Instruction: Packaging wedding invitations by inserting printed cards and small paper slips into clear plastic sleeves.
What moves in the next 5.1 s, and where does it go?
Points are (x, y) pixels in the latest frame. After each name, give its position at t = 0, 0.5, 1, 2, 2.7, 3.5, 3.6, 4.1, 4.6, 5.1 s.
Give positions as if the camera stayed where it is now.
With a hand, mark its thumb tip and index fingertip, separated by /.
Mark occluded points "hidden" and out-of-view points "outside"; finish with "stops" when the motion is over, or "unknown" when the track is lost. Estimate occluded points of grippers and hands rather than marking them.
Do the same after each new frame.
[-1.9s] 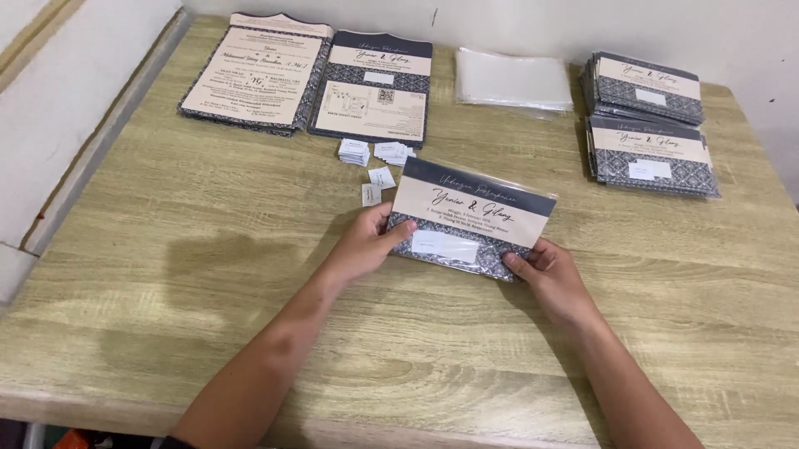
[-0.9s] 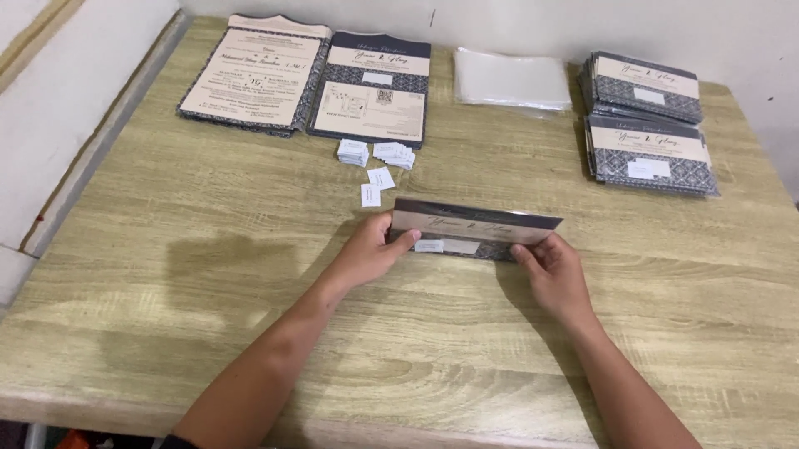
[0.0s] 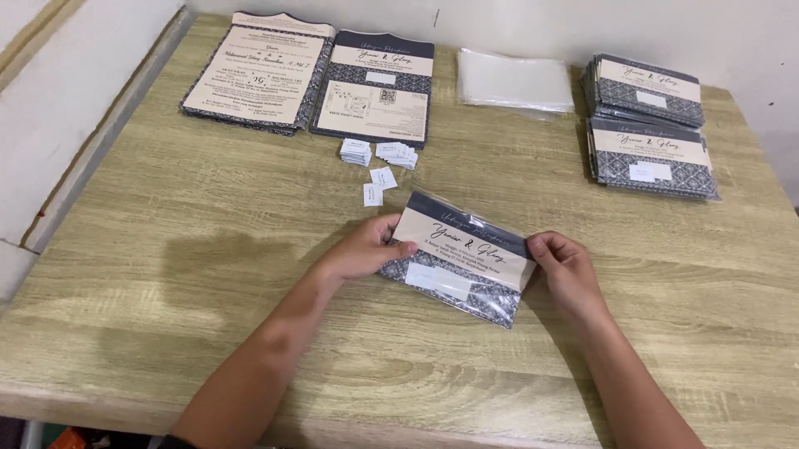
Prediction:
wedding invitation in plastic sleeve: (459, 258) (460, 210) (594, 172) (657, 155) stops
left hand: (418, 254)/(418, 238) (426, 239)/(419, 211) (439, 266)/(440, 240) (432, 262)/(437, 242) (430, 267)/(434, 242) (422, 256)/(417, 249) (400, 241)/(392, 241) (330, 195)/(299, 174) (332, 201)/(302, 175) (331, 202)/(304, 176)
right hand: (527, 240)/(521, 245) (511, 261)/(493, 252) (599, 210)/(597, 216) (659, 173)/(694, 201) (575, 154)/(645, 142) (463, 196)/(485, 172) (432, 224)/(448, 192) (477, 277)/(488, 235) (487, 268)/(503, 229) (538, 139)/(546, 112)

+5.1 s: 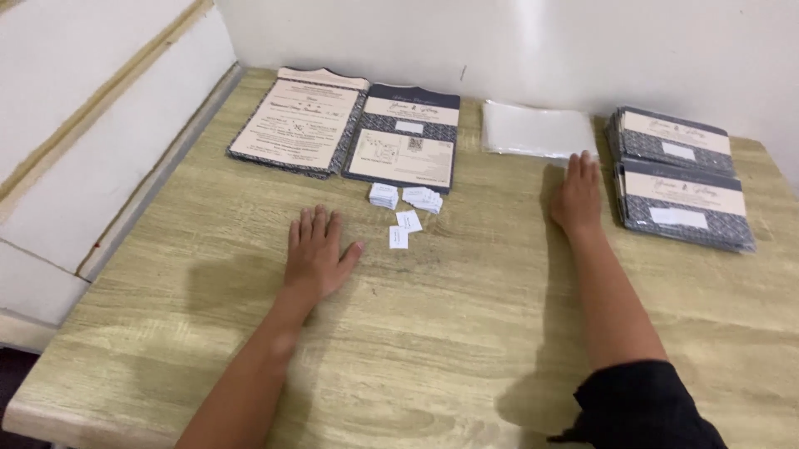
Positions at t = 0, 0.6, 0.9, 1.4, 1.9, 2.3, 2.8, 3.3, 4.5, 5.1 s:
clear plastic sleeve: hidden (539, 131) (547, 145) (543, 133) (554, 220) (465, 341) (473, 321) (480, 325) (488, 336) (527, 334)
left hand: (360, 241)/(335, 215) (362, 240)/(336, 216) (362, 240)/(336, 215) (361, 238)/(335, 214) (402, 272)/(396, 226) (416, 299)/(421, 266) (432, 314)/(417, 296) (450, 378)/(461, 324) (465, 380)/(478, 325) (450, 375)/(468, 314)
right hand: (563, 185)/(571, 160) (559, 165)/(561, 165) (564, 172)/(570, 169) (555, 155)/(562, 156) (548, 255)/(541, 263) (499, 343)/(494, 338) (492, 352)/(479, 327) (535, 305)/(533, 285) (517, 311)/(513, 287) (464, 204)/(465, 194)

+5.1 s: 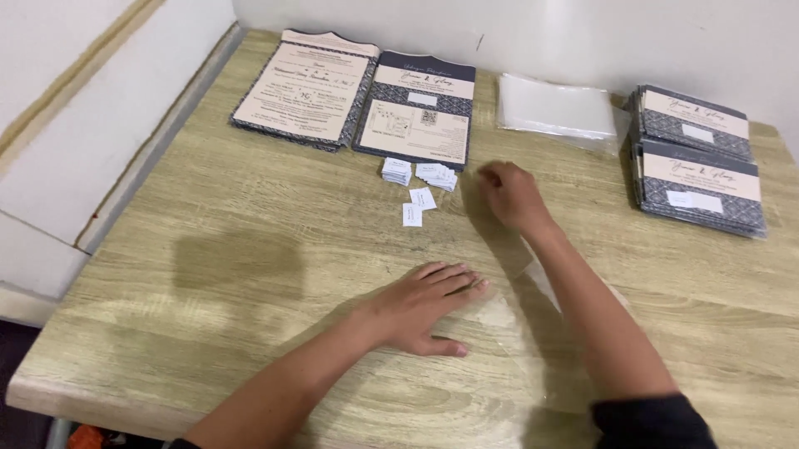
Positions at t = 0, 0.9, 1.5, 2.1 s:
clear plastic sleeve: (547, 318) (547, 318) (547, 318) (561, 335)
unfolded navy and cream invitation cover: (417, 109) (423, 99) (432, 263) (337, 320)
left hand: (470, 355)/(486, 293) (405, 240)/(403, 219) (344, 224)/(357, 179) (291, 259)/(286, 250)
right hand: (479, 182)/(480, 171) (471, 120)/(478, 123) (506, 345)/(514, 354) (545, 320)/(549, 279)

